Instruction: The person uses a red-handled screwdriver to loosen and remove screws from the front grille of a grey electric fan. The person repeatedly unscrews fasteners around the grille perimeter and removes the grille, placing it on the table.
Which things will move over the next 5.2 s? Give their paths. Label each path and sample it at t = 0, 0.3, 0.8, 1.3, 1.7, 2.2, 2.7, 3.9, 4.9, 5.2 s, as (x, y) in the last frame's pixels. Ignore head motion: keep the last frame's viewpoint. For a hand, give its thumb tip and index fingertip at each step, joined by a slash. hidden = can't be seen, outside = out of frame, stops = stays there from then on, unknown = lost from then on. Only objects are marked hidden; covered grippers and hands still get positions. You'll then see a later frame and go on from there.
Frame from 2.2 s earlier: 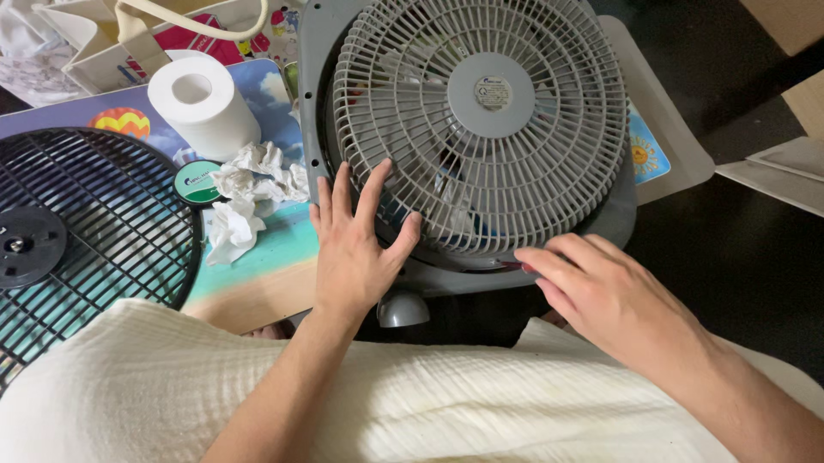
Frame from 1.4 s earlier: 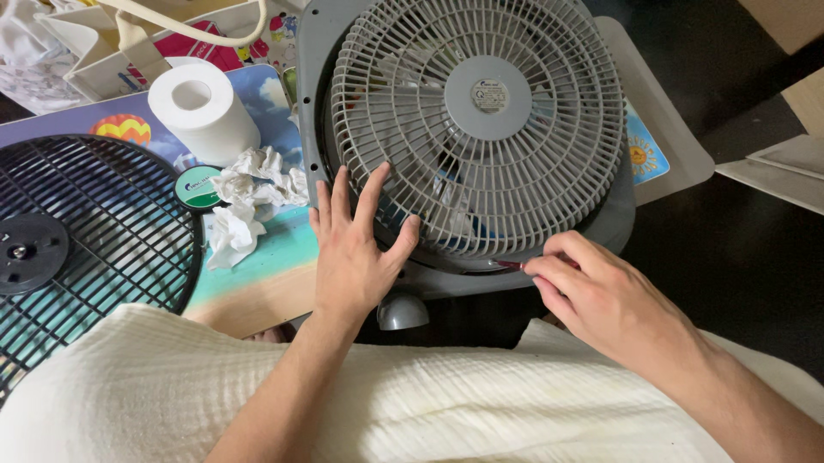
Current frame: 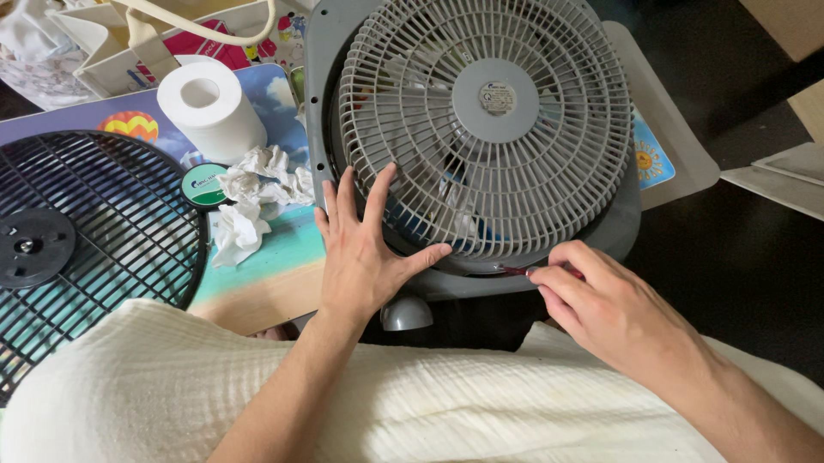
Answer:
right hand: (542, 299)/(537, 274) (542, 299)/(540, 277) (542, 295)/(537, 270) (545, 296)/(540, 271) (542, 299)/(545, 276) (547, 294)/(545, 266) (543, 282)/(538, 256) (536, 277)/(533, 246) (535, 280)/(529, 248) (536, 280)/(522, 243)

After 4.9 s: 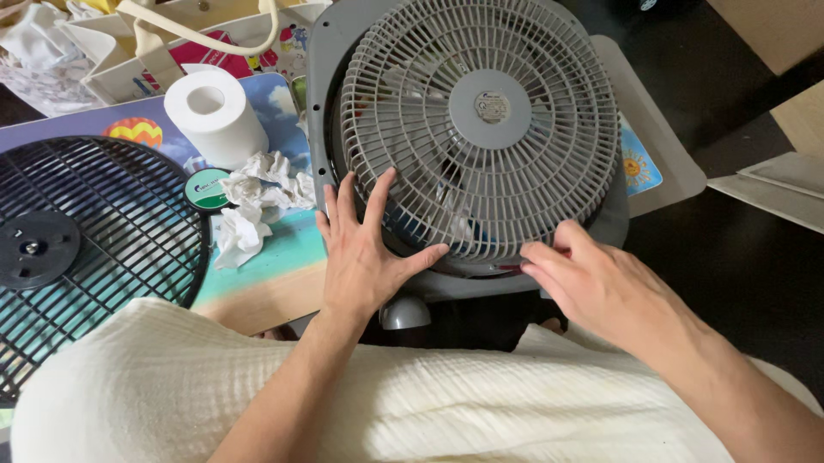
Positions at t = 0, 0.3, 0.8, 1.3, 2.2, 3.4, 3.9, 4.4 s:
right hand: (530, 281)/(524, 251) (530, 281)/(517, 245) (525, 275)/(505, 238) (531, 278)/(513, 243) (534, 263)/(499, 239) (515, 267)/(503, 224) (515, 271)/(498, 241) (519, 267)/(502, 242)

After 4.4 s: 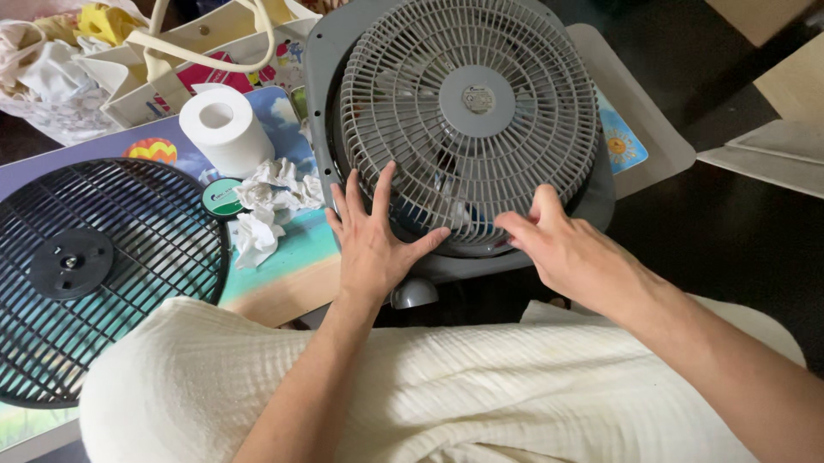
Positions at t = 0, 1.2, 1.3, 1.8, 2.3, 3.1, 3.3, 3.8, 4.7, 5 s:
red-handled screwdriver: (510, 240) (515, 199) (493, 199) (393, 209) (374, 212) (357, 225) (365, 225) (430, 202) (421, 195) (470, 117)
black round fan grille: (80, 273) (80, 273) (80, 273) (80, 273) (87, 280) (61, 284) stops
small metal screw: hidden hidden hidden hidden hidden hidden (244, 237) (240, 244) (357, 204) (364, 207)
left hand: (446, 236)/(388, 162) (368, 216)/(330, 191) (355, 221)/(325, 195) (285, 250)/(263, 237) (221, 270)/(207, 242) (247, 243)/(243, 240) (248, 236)/(243, 233) (247, 241)/(244, 237) (352, 206)/(356, 202) (361, 211)/(362, 208)
right hand: (520, 243)/(501, 221) (533, 192)/(530, 174) (506, 198)/(507, 173) (389, 214)/(385, 189) (371, 219)/(365, 200) (351, 232)/(344, 215) (362, 235)/(355, 217) (438, 203)/(436, 188) (424, 201)/(425, 185) (476, 136)/(480, 106)

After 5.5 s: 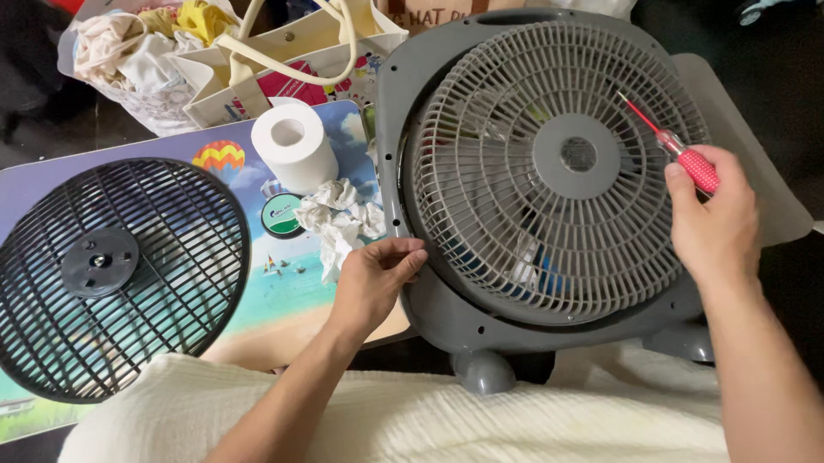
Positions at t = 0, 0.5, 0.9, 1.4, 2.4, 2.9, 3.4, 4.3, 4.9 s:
red-handled screwdriver: (675, 148) (574, 199) (504, 274) (480, 289) (485, 286) (490, 275) (505, 267) (531, 233) (535, 233)
small metal screw: (424, 248) (423, 248) (438, 253) (440, 260) (437, 258) (434, 256) (436, 256) (417, 225) hidden
left hand: (421, 255)/(420, 249) (423, 255)/(421, 245) (432, 262)/(429, 245) (440, 267)/(434, 244) (432, 266)/(429, 243) (434, 267)/(431, 244) (432, 255)/(430, 240) (411, 233)/(414, 222) (422, 252)/(416, 244)
right hand: (673, 170)/(693, 159) (588, 226)/(598, 192) (514, 293)/(513, 273) (493, 307)/(494, 295) (498, 302)/(496, 287) (497, 292)/(498, 271) (507, 284)/(513, 260) (532, 249)/(544, 224) (541, 245)/(551, 222)

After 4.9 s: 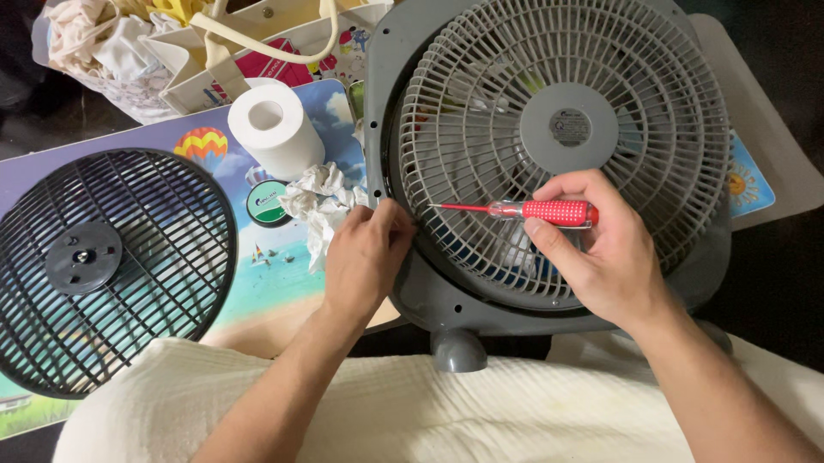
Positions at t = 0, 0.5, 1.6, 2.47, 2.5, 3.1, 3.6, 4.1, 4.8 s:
red-handled screwdriver: (525, 211) (523, 211) (526, 211) (524, 213) (523, 213) (530, 212) (444, 240) (487, 221) (434, 272)
left hand: (410, 235)/(403, 227) (410, 228)/(407, 228) (408, 228)/(406, 225) (413, 239)/(405, 224) (414, 239)/(405, 225) (425, 272)/(401, 231) (428, 277)/(423, 246) (416, 294)/(381, 184) (390, 302)/(418, 181)
right hand: (532, 224)/(542, 198) (530, 226)/(540, 200) (531, 222)/(543, 199) (529, 226)/(540, 199) (530, 226)/(540, 199) (532, 228)/(543, 200) (450, 253)/(451, 231) (491, 239)/(504, 205) (452, 293)/(444, 279)

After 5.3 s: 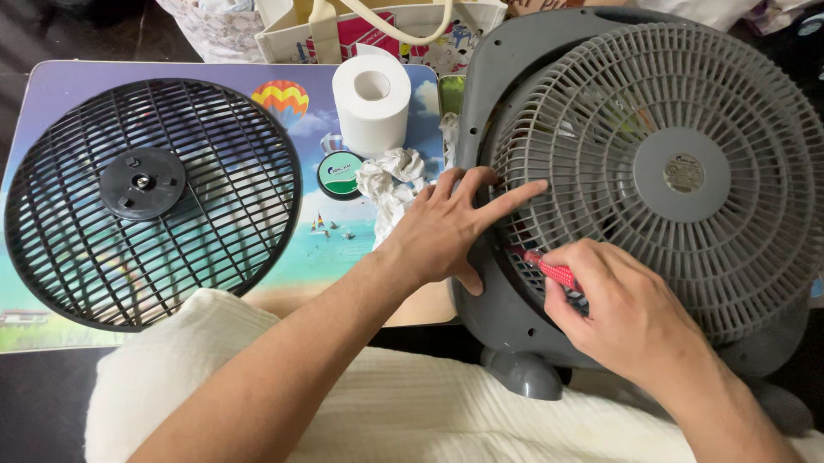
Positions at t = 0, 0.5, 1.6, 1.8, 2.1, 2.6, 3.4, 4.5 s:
left hand: (463, 290)/(539, 183) (462, 293)/(538, 185) (461, 296)/(535, 187) (461, 296)/(534, 187) (464, 291)/(535, 184) (466, 291)/(536, 183) (474, 294)/(526, 187) (473, 295)/(522, 191)
right hand: (551, 285)/(555, 262) (547, 286)/(551, 264) (544, 286)/(555, 265) (546, 287)/(551, 260) (539, 285)/(540, 262) (535, 274)/(539, 257) (554, 261)/(521, 225) (518, 245)/(491, 221)

